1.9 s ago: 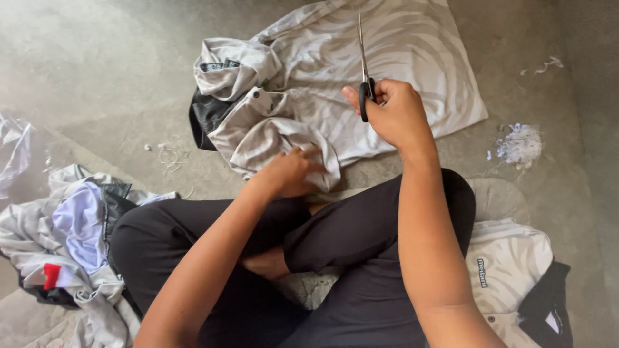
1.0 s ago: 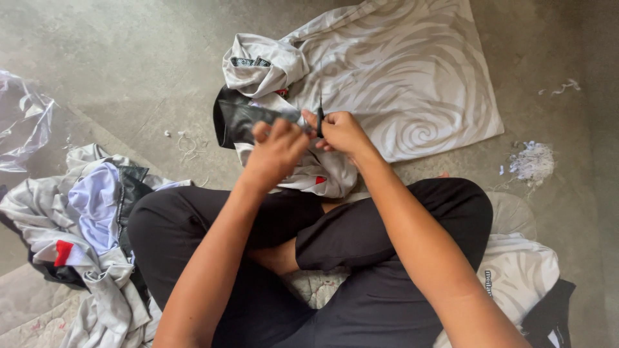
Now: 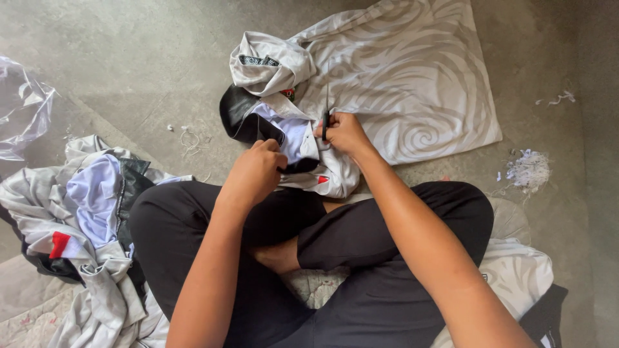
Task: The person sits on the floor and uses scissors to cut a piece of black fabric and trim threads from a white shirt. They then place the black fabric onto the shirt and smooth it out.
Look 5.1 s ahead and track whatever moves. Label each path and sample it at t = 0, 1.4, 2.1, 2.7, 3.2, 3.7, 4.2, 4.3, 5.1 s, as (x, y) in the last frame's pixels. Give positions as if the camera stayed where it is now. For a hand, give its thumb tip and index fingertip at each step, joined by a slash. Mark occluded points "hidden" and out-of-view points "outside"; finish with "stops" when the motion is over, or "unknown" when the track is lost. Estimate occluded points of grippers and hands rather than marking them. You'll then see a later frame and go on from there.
black-handled scissors: (327, 108) (365, 83) (315, 99) (369, 79) (373, 77) (329, 109) (347, 83) (338, 90) (362, 73)
left hand: (274, 176)/(279, 169) (267, 146)/(270, 126) (270, 120)/(256, 86) (289, 160)/(277, 130) (245, 99)/(250, 101) (267, 105)/(249, 86) (322, 167)/(300, 176) (328, 167)/(303, 171) (298, 168)/(302, 125)
right hand: (311, 132)/(320, 128) (333, 98)/(343, 90) (294, 133)/(307, 114) (340, 93)/(348, 90) (345, 92)/(353, 91) (302, 126)/(308, 118) (330, 111)/(344, 104) (318, 118)/(334, 102) (353, 100)/(366, 98)

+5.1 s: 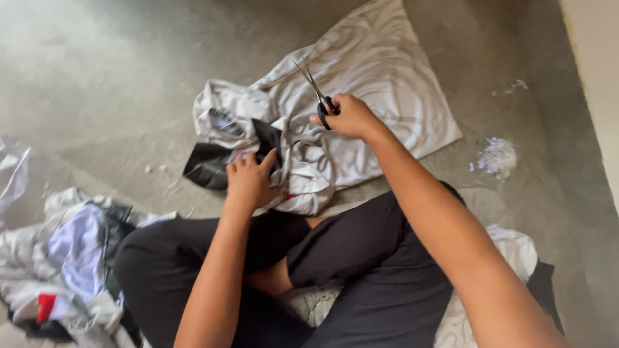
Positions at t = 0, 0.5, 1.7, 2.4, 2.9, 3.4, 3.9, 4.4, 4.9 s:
black-handled scissors: (320, 96) (392, 51) (460, 65) (425, 48) (348, 91) (291, 131) (307, 140) (299, 140) (301, 161)
white swirl-patterned shirt with black collar: (324, 121) (348, 104) (325, 123) (323, 126) (298, 141) (274, 152) (271, 156) (268, 155) (267, 152)
left hand: (276, 193)/(274, 151) (398, 158)/(396, 129) (386, 96)/(384, 88) (369, 83)/(369, 75) (315, 131)/(314, 125) (275, 158)/(277, 168) (284, 177)/(285, 177) (285, 174)/(282, 166) (276, 162)/(277, 160)
right hand: (316, 122)/(329, 118) (385, 71)/(390, 75) (448, 54)/(434, 72) (405, 50)/(407, 54) (340, 116)/(340, 99) (295, 157)/(298, 141) (302, 167)/(309, 151) (293, 167)/(300, 153) (294, 169)/(299, 178)

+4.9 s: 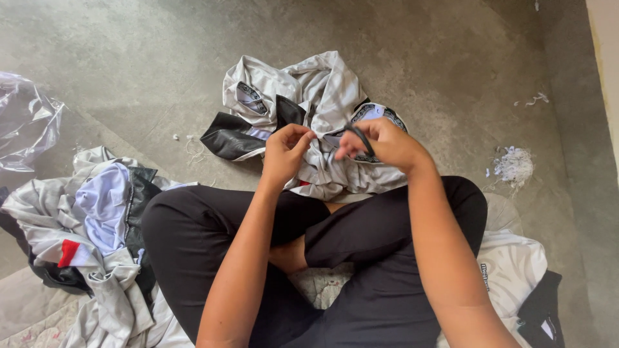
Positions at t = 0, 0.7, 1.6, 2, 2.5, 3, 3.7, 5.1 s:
black-handled scissors: (344, 130) (340, 146) (328, 133) (326, 134) (329, 133) (329, 133) (328, 132) (313, 135)
left hand: (312, 134)/(313, 133) (305, 122)/(306, 123) (316, 128)/(316, 128) (313, 127)/(315, 127) (314, 126)/(315, 126) (314, 128)/(317, 127) (315, 130)/(318, 128) (181, 144)/(183, 138)
right hand: (338, 137)/(339, 147) (338, 162)/(346, 180) (327, 138)/(321, 165) (325, 143)/(326, 165) (335, 135)/(326, 163) (336, 139)/(328, 166) (334, 140)/(332, 163) (315, 157)/(317, 131)

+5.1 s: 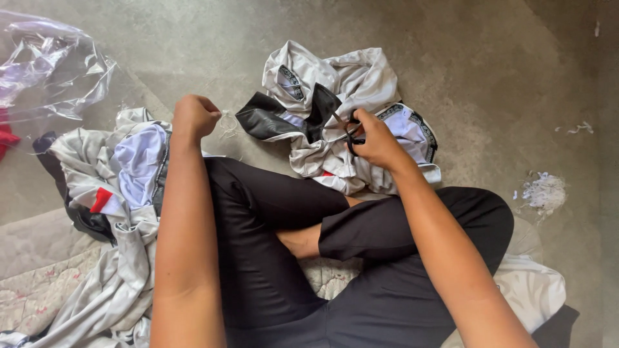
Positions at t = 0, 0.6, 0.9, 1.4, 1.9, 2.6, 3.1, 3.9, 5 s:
black-handled scissors: (346, 126) (387, 96) (408, 86) (413, 84) (410, 76) (375, 133) (374, 125) (369, 116) (383, 106)
left hand: (217, 116)/(219, 110) (206, 115)/(200, 100) (276, 108)/(273, 99) (355, 123)/(347, 121) (341, 112)/(342, 109) (345, 103)/(343, 102) (354, 108)/(353, 106) (360, 113)/(359, 112) (200, 122)/(199, 111)
right hand: (344, 147)/(350, 122) (367, 115)/(377, 106) (378, 105)/(390, 98) (383, 102)/(392, 96) (386, 93)/(399, 90) (373, 146)/(375, 164) (373, 138)/(372, 156) (369, 129)/(368, 148) (377, 117)/(375, 134)

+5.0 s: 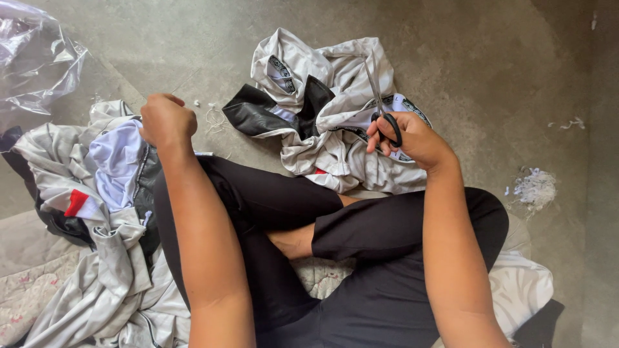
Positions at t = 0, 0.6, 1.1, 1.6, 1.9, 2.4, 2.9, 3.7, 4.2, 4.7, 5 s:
black-handled scissors: (380, 106) (366, 109) (386, 87) (400, 81) (387, 90) (395, 84) (394, 83) (390, 85) (387, 85) (386, 87) (402, 89)
left hand: (183, 119)/(181, 106) (319, 134)/(307, 121) (333, 136)/(340, 123) (341, 127)/(348, 129) (341, 127)/(349, 109) (350, 129)/(354, 100) (349, 125)/(353, 122) (359, 125)/(355, 116) (345, 123)/(347, 120) (345, 129)/(347, 126) (337, 114)/(338, 112)
right hand: (373, 118)/(370, 136) (352, 125)/(366, 104) (365, 109)/(371, 105) (372, 102)/(381, 97) (350, 128)/(366, 109) (365, 109)/(373, 100) (365, 107)/(373, 100) (362, 109)/(370, 102) (360, 112)/(369, 105) (359, 114)/(368, 105) (374, 110)/(383, 100)

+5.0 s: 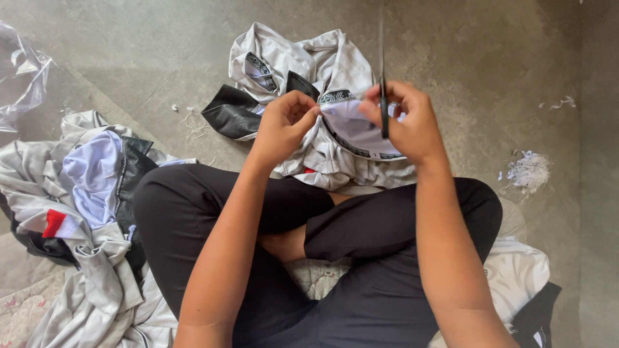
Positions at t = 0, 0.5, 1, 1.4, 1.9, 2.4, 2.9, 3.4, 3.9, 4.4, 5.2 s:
black-handled scissors: (383, 82) (353, 140) (372, 140) (359, 138) (346, 121) (344, 116) (359, 103) (363, 99) (346, 96) (388, 69) (354, 112)
left hand: (318, 112)/(319, 109) (314, 100)/(314, 98) (315, 99)/(315, 98) (322, 103)/(321, 101) (334, 110)/(332, 107) (338, 106)/(339, 104) (210, 109)/(205, 104) (177, 104)/(167, 96) (284, 115)/(278, 113) (338, 122)/(341, 116) (297, 101)/(279, 120)
right hand: (354, 106)/(364, 95) (347, 158)/(353, 175) (370, 160)/(365, 169) (356, 159)/(360, 174) (340, 139)/(343, 154) (342, 141)/(345, 155) (348, 121)/(352, 137) (346, 117)/(353, 132) (330, 118)/(339, 109) (351, 88)/(366, 81) (343, 139)/(352, 128)

